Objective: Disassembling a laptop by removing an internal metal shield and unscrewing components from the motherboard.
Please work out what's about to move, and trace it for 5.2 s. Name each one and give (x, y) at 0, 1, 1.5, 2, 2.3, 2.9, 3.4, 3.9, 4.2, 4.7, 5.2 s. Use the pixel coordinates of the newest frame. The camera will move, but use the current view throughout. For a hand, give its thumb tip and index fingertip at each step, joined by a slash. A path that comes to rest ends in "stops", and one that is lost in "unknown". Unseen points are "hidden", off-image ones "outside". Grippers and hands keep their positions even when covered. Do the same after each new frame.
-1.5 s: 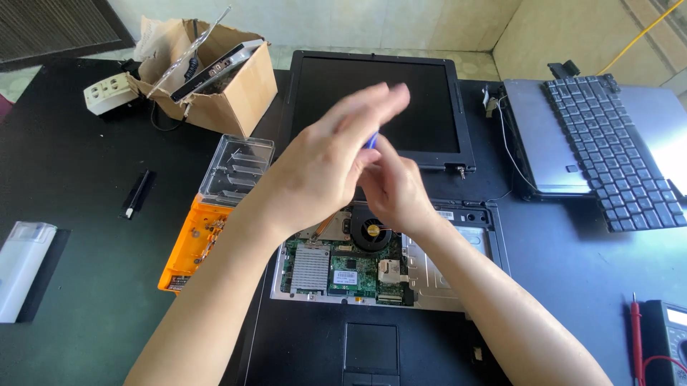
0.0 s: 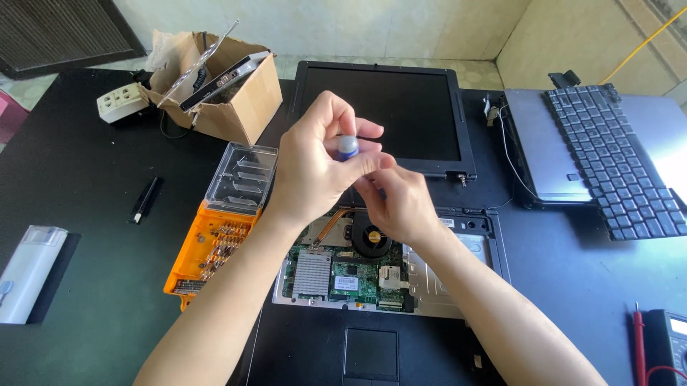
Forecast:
blue and grey screwdriver: (348, 153) (361, 148) (361, 156) (350, 152) (342, 148) (340, 147) (347, 149) (350, 150) (354, 155) (340, 148) (324, 142)
left hand: (388, 154)/(350, 141) (366, 157)/(391, 111) (386, 167)/(384, 141) (389, 154)/(368, 132) (381, 148)/(358, 127) (380, 150)/(355, 128) (380, 157)/(363, 134) (383, 161)/(368, 138) (366, 172)/(376, 133) (375, 162)/(344, 130) (360, 134)/(321, 117)
right hand: (359, 177)/(362, 180) (353, 181)/(359, 171) (374, 192)/(376, 186) (351, 204)/(358, 203) (351, 203)/(357, 202) (365, 185)/(366, 188) (407, 181)/(411, 189) (406, 184)/(412, 189) (404, 185)/(413, 190) (402, 183)/(409, 186) (351, 207)/(352, 198)

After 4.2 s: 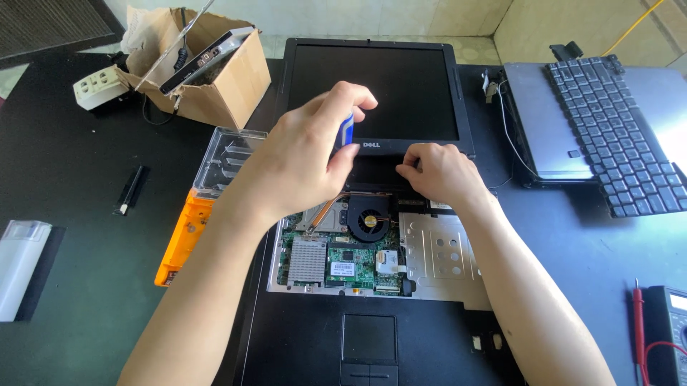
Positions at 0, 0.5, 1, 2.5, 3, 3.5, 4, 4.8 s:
blue and grey screwdriver: (346, 135) (331, 128) (312, 122) (312, 123) (308, 123) (94, 58) (186, 93) (332, 130)
left hand: (358, 153)/(368, 111) (368, 143)/(334, 108) (351, 112)/(308, 93) (344, 137)/(312, 107) (338, 140)/(305, 109) (238, 153)/(186, 125) (259, 145)/(199, 126) (359, 144)/(334, 97)
right hand: (400, 167)/(410, 172) (398, 165)/(405, 168) (345, 191)/(346, 181) (356, 190)/(357, 185) (350, 176)/(356, 171) (264, 159)/(265, 157) (247, 165)/(252, 170) (418, 199)/(414, 186)

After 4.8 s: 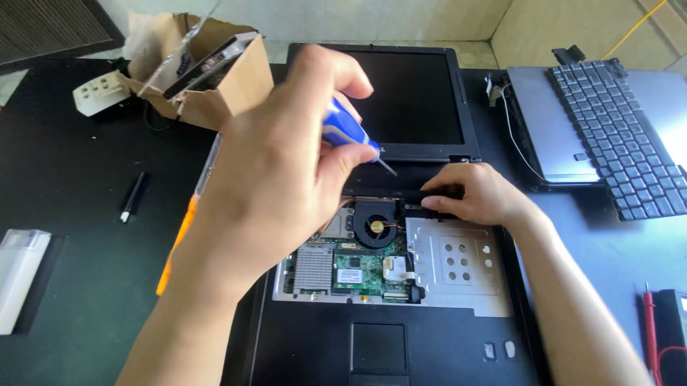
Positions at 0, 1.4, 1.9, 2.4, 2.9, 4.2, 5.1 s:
blue and grey screwdriver: (349, 132) (384, 149) (390, 153) (391, 154) (394, 161) (404, 144) (391, 146)
left hand: (375, 146)/(353, 97) (388, 171)/(400, 131) (393, 177)/(408, 135) (390, 179)/(408, 139) (392, 186)/(412, 147) (400, 140)/(422, 107) (414, 150)/(415, 121)
right hand: (426, 202)/(422, 189) (403, 231)/(462, 206) (400, 232)/(446, 201) (401, 231)/(445, 200) (401, 232)/(447, 202) (400, 166)/(382, 150) (374, 180)/(382, 165)

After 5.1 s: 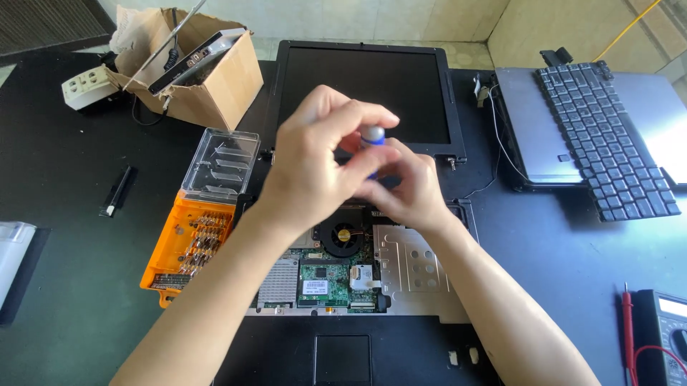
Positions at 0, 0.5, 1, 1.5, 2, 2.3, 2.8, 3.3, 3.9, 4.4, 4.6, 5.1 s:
blue and grey screwdriver: (371, 144) (365, 154) (366, 147) (376, 155) (374, 151) (374, 147) (378, 147) (368, 150) (366, 154) (370, 165) (371, 166) (357, 169)
left hand: (392, 148)/(391, 120) (393, 152)/(405, 126) (389, 160)/(394, 119) (404, 170)/(398, 132) (400, 163)/(402, 127) (384, 156)/(400, 110) (392, 152)/(392, 126) (394, 160)/(387, 134) (379, 169)/(401, 130) (367, 181)/(412, 148) (388, 185)/(407, 140) (368, 182)/(394, 143)
right hand: (356, 178)/(364, 163) (367, 167)/(370, 162) (354, 170)/(372, 168) (368, 168)/(378, 168) (367, 166)/(380, 167) (362, 178)/(374, 164) (361, 175)/(378, 164) (363, 172)/(376, 169) (365, 173)/(370, 171) (369, 183)/(373, 185) (376, 173)/(379, 181) (405, 156)/(383, 165)

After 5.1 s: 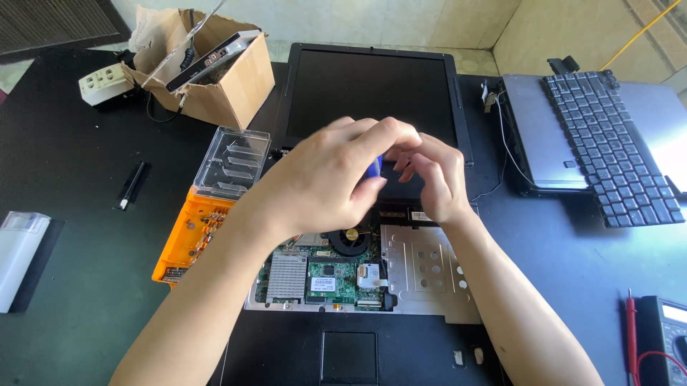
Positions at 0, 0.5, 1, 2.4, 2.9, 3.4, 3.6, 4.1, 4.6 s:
blue and grey screwdriver: (372, 169) (371, 161) (341, 134) (342, 130) (409, 159) (414, 165) (421, 164) (428, 160) (420, 204)
black laptop base with exposed motherboard: (352, 293) (352, 293) (352, 293) (352, 293) (352, 293) (352, 293) (352, 293) (345, 298) (341, 315)
left hand: (382, 182)/(410, 144) (369, 178)/(393, 142) (369, 136)/(353, 104) (388, 154)/(342, 78) (437, 184)/(416, 137) (444, 190)/(429, 142) (445, 183)/(437, 130) (450, 171)/(444, 122) (445, 218)/(436, 163)
right hand: (418, 159)/(395, 167) (425, 149)/(393, 146) (378, 206)/(364, 189) (435, 188)/(433, 186) (453, 211)/(455, 208) (450, 204)/(448, 205) (457, 226)/(458, 201) (446, 222)/(445, 218) (474, 240)/(484, 223)

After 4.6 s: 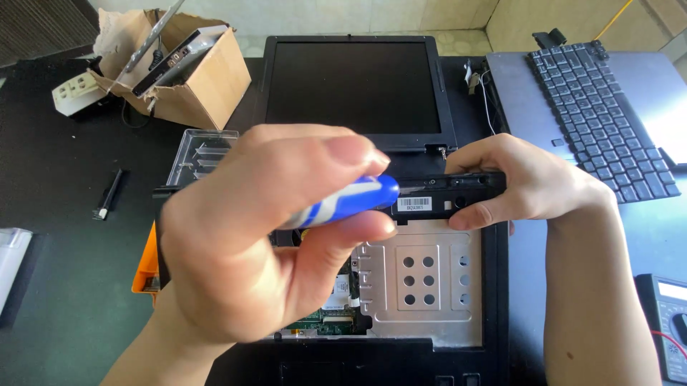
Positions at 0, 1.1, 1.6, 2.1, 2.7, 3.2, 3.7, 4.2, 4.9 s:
blue and grey screwdriver: (349, 199) (425, 138) (456, 134) (420, 128) (432, 126) (450, 124) (433, 140) (437, 131) (438, 130)
black laptop base with exposed motherboard: (317, 313) (328, 294) stops
left hand: (381, 212)/(358, 154) (419, 150)/(458, 89) (449, 151)/(474, 127) (459, 140)/(430, 112) (469, 147)/(465, 117) (469, 138)/(473, 114) (459, 138)/(460, 102) (462, 140)/(466, 118) (449, 147)/(480, 103)
right hand: (449, 229)/(460, 209) (425, 220)/(445, 208) (418, 227)/(460, 202) (408, 164)/(424, 139) (419, 160)/(443, 146) (425, 164)/(430, 112) (431, 169)/(416, 146) (419, 168)/(430, 143) (428, 161)/(425, 164)

